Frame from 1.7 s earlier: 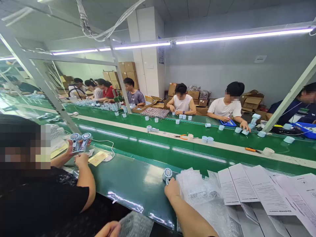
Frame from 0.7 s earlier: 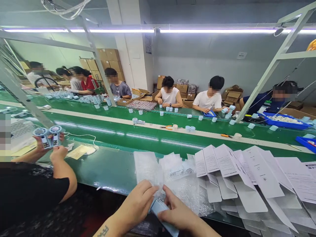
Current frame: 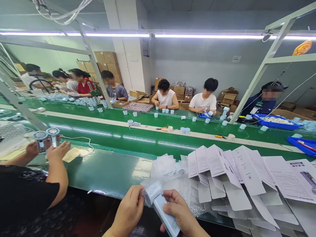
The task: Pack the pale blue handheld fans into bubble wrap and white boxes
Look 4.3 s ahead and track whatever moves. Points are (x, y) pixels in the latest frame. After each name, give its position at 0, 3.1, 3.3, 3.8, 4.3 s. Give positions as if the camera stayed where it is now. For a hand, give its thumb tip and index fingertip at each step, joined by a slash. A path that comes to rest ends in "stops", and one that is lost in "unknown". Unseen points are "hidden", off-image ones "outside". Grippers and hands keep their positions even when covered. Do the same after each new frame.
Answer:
pale blue handheld fan: (162, 205) (104, 161) (107, 169) (117, 160) (119, 166)
bubble wrap bag: (160, 186) (105, 159) (109, 170) (118, 160) (119, 166)
white cardboard box: hidden (131, 180) (125, 190) (125, 179) (128, 179)
left hand: (141, 198)/(146, 195) (68, 149)/(68, 153) (96, 157)/(95, 158) (107, 150)/(109, 151) (118, 150)/(121, 153)
right hand: (164, 209)/(161, 197) (138, 164)/(137, 164) (130, 171)/(130, 175) (132, 167)/(130, 169) (135, 167)/(131, 169)

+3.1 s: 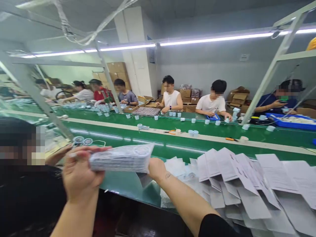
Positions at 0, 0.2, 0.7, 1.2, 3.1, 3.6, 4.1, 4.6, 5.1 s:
pale blue handheld fan: (122, 160) (124, 168) (131, 161) (133, 166) hidden hidden hidden hidden hidden
bubble wrap bag: (123, 159) (125, 169) (132, 160) (133, 166) (169, 134) (174, 136) hidden hidden hidden
white cardboard box: (145, 179) (139, 189) (138, 179) (141, 178) (168, 136) (174, 138) (179, 137) stops
left hand: (96, 149)/(94, 153) (115, 157)/(114, 158) (123, 151)/(125, 152) (132, 151)/(135, 154) unknown
right hand: (150, 165)/(149, 165) (143, 171)/(142, 175) (144, 168)/(142, 169) (147, 168)/(144, 169) (167, 138)/(168, 132) (174, 136)/(175, 134) (178, 179)/(180, 181) (181, 199)/(175, 188) (188, 214)/(184, 195)

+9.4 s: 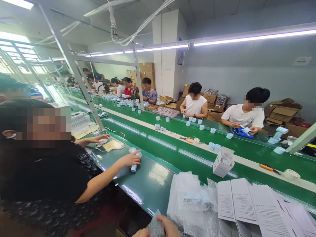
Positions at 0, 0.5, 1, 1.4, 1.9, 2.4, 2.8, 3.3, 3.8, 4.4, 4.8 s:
pale blue handheld fan: hidden (163, 177) (159, 176) (143, 220) outside outside outside outside outside outside outside
bubble wrap bag: hidden hidden (132, 218) (149, 199) (156, 213) (176, 214) (184, 220) (185, 209) (183, 215) outside (188, 221)

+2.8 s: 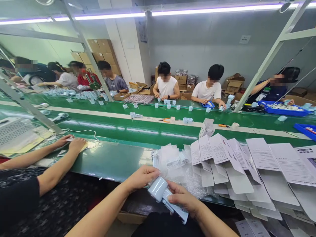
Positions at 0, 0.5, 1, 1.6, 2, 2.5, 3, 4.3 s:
pale blue handheld fan: (166, 197) (172, 201) (184, 193) (174, 199) (172, 202) (174, 209) (175, 204) hidden
bubble wrap bag: (162, 175) (162, 168) (162, 173) (158, 188) (165, 175) (165, 172) (167, 170) hidden
left hand: (161, 173)/(159, 183) (166, 182)/(168, 179) (153, 170)/(156, 168) (168, 168)/(163, 176) (160, 174)/(163, 175) (159, 194)/(165, 189) (155, 186)/(160, 186) unknown
right hand: (168, 200)/(159, 182) (168, 200)/(166, 182) (186, 186)/(177, 177) (175, 192)/(167, 183) (170, 196)/(165, 184) (168, 200)/(170, 182) (175, 190)/(173, 188) (220, 168)/(209, 161)

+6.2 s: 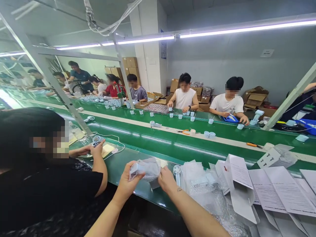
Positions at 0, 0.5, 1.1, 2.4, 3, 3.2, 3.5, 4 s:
pale blue handheld fan: (144, 170) (146, 158) (141, 162) hidden hidden hidden hidden hidden
bubble wrap bag: (147, 169) (147, 159) (144, 161) (182, 133) hidden hidden hidden hidden
white cardboard box: (156, 182) (155, 175) (156, 173) (183, 132) (204, 139) stops
pale blue handheld fan: (177, 175) (177, 175) (177, 175) (177, 175) (175, 169) (194, 177) outside outside
left hand: (145, 171)/(140, 163) (145, 159)/(143, 152) (141, 163)/(136, 156) (167, 178)/(165, 179) (177, 171)/(179, 176) (194, 178)/(194, 184) (218, 214)/(215, 219) (225, 217)/(228, 222)
right hand: (160, 172)/(156, 172) (157, 167)/(152, 157) (155, 166)/(150, 158) (181, 138)/(183, 128) (183, 156)/(183, 158) (192, 172)/(186, 177) outside outside

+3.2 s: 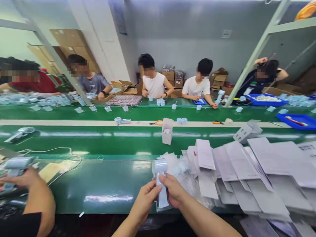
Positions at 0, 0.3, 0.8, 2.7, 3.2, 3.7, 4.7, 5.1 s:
pale blue handheld fan: (161, 182) outside outside hidden outside (152, 225) (167, 216) (172, 228)
bubble wrap bag: hidden hidden hidden (141, 192) (138, 225) (134, 212) (153, 207) (157, 193)
left hand: (160, 184)/(163, 187) (189, 208)/(187, 212) (197, 203)/(200, 206) (138, 176)/(138, 174) (144, 228)/(148, 212) (135, 199)/(138, 194) (150, 210)/(147, 213) (157, 206)/(156, 207)
right hand: (158, 178)/(154, 183) outside outside/(217, 226) unknown

